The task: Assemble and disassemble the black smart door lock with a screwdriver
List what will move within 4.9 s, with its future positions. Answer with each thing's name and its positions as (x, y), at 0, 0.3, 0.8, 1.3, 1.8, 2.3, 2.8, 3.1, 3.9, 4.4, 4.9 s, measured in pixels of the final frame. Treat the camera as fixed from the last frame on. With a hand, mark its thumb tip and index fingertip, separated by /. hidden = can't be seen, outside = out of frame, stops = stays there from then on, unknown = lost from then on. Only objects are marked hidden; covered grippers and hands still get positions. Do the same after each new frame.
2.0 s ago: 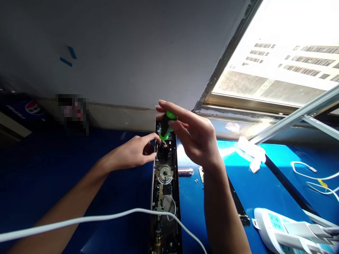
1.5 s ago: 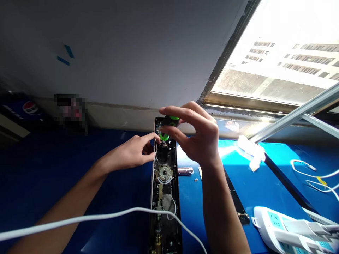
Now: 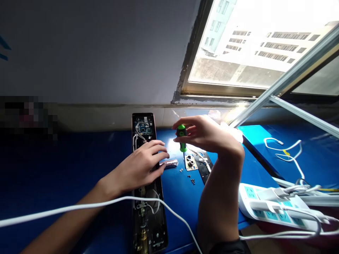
green and black screwdriver: (183, 144) (182, 143) (181, 134) (175, 116) (170, 116) (159, 124) (155, 126) (151, 128) (150, 129) (148, 129) (144, 130)
small silver screw: (181, 171) (181, 171) (173, 170) (150, 148) (148, 149) (148, 155) (143, 153) (143, 154) hidden hidden hidden
left hand: (166, 164)/(171, 161) (167, 166)/(173, 164) (155, 163)/(165, 156) (151, 151)/(153, 149) (151, 155)/(152, 153) (151, 162)/(150, 164) (144, 156)/(148, 150) (145, 155)/(148, 151) (145, 155)/(148, 148) (145, 155)/(147, 147) (147, 155)/(145, 130)
right hand: (175, 141)/(173, 133) (176, 140)/(174, 133) (174, 123)/(172, 111) (175, 101)/(176, 84) (173, 99)/(174, 87) (158, 115)/(156, 89) (152, 122)/(149, 104) (148, 123)/(142, 107) (146, 126)/(138, 109) (144, 129)/(136, 110) (146, 122)/(131, 108)

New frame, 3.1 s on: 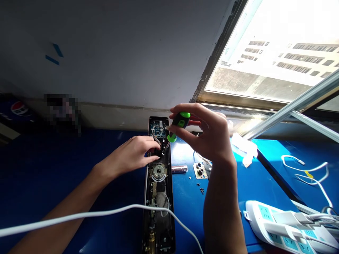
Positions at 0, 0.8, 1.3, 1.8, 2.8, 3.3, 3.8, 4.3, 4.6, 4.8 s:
left hand: (159, 157)/(162, 153) (159, 157)/(161, 150) (159, 157)/(161, 149) (161, 157)/(160, 133) (161, 157)/(162, 145) (161, 159)/(162, 145) (162, 156)/(163, 139) stops
right hand: (172, 127)/(169, 113) (171, 130)/(166, 114) (167, 132)/(164, 115) (172, 127)/(162, 113) (180, 124)/(167, 103) (178, 125)/(166, 105) (173, 134)/(165, 117) (180, 126)/(165, 109) (178, 128)/(168, 108) (175, 131)/(164, 114)

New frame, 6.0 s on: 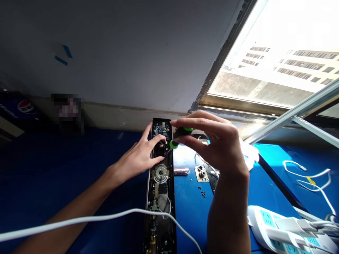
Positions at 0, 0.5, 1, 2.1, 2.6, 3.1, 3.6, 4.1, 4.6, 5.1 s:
green and black screwdriver: (176, 140) (181, 139) (179, 138) (179, 139) (200, 154) (197, 153) (200, 126) (199, 123) stops
small silver screw: (191, 181) (191, 181) (191, 181) (191, 181) (191, 181) (193, 181) (166, 155) (165, 150) (164, 150) (168, 148)
left hand: (165, 158)/(166, 141) (164, 157)/(167, 140) (163, 158)/(166, 141) (164, 158)/(166, 138) (182, 172)/(187, 166) (179, 168)/(184, 165) (162, 158)/(174, 155) (168, 155)/(166, 155) (170, 156)/(163, 153) (165, 158)/(171, 151)
right hand: (175, 141)/(170, 124) (175, 141)/(176, 127) (181, 143)/(171, 130) (176, 141)/(170, 134) (193, 154)/(194, 148) (189, 150)/(191, 144) (198, 114)/(207, 105) (200, 111)/(205, 95) (199, 111)/(205, 100) (195, 110)/(206, 101)

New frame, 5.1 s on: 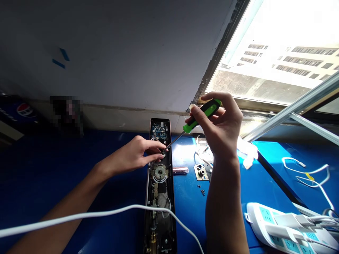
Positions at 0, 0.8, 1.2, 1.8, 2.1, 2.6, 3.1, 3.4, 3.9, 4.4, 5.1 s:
green and black screwdriver: (193, 123) (190, 124) (183, 120) (161, 131) (156, 132) (152, 138) (155, 140) (155, 140) (156, 139) (155, 137) (156, 136)
small silver screw: (166, 148) (165, 149) (159, 148) hidden hidden hidden hidden hidden hidden hidden hidden
left hand: (164, 158)/(169, 151) (164, 159)/(170, 152) (161, 154)/(169, 138) (151, 153)/(150, 154) (152, 153)/(150, 157) (150, 153)/(149, 157) (147, 154)/(153, 158) stops
right hand: (191, 110)/(202, 101) (188, 111)/(198, 99) (180, 125)/(200, 80) (161, 134)/(155, 108) (157, 138)/(146, 114) (157, 132)/(136, 115) (153, 140)/(146, 125) (156, 138)/(148, 124) (160, 133)/(148, 122) (163, 130)/(144, 115) (161, 130)/(144, 113)

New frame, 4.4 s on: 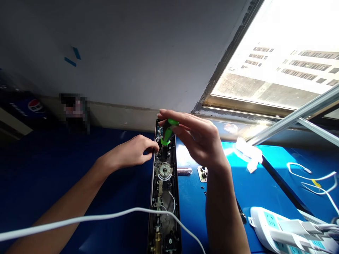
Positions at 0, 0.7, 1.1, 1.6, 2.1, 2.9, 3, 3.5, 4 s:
green and black screwdriver: (166, 136) (167, 135) (167, 136) (169, 137) (163, 137) (166, 138) (166, 139) (178, 137) (207, 155)
left hand: (154, 153)/(160, 157) (154, 153)/(159, 156) (154, 153)/(159, 156) (153, 153)/(159, 157) (153, 152)/(157, 156) (158, 155)/(157, 158) (158, 158)/(157, 159) (159, 158)/(156, 155) (169, 157)/(165, 154)
right hand: (173, 129)/(156, 114) (171, 129)/(156, 112) (169, 132)/(157, 117) (167, 132)/(162, 116) (161, 136)/(149, 119) (168, 142)/(158, 129) (167, 142)/(158, 129) (171, 138)/(174, 124) (204, 147)/(212, 149)

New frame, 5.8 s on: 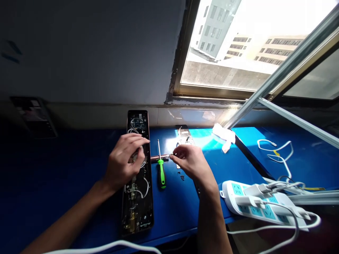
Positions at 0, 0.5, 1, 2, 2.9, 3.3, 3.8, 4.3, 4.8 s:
green and black screwdriver: (161, 167) (161, 167) (161, 167) (189, 142) (194, 150) (190, 147) (171, 142) (152, 143) (132, 151)
small metal lock piece: (171, 156) (135, 158) (134, 159) hidden hidden hidden hidden hidden hidden
small black screw: hidden hidden hidden hidden (183, 173) (178, 168) (148, 163) (136, 169) (130, 172)
left hand: (142, 149)/(151, 144) (121, 154)/(130, 146) (123, 156)/(131, 146) (165, 167)/(171, 168) (171, 175)/(172, 178) (169, 172)/(170, 173) (149, 164)/(153, 162) (143, 171)/(142, 170) (140, 171)/(138, 171)
right hand: (171, 155)/(171, 156) (138, 162)/(137, 161) (134, 162)/(137, 160) (185, 140)/(194, 131) (187, 143)/(192, 137) (184, 141)/(189, 135) (170, 129)/(182, 122) (154, 132)/(163, 121) (140, 153)/(149, 118)

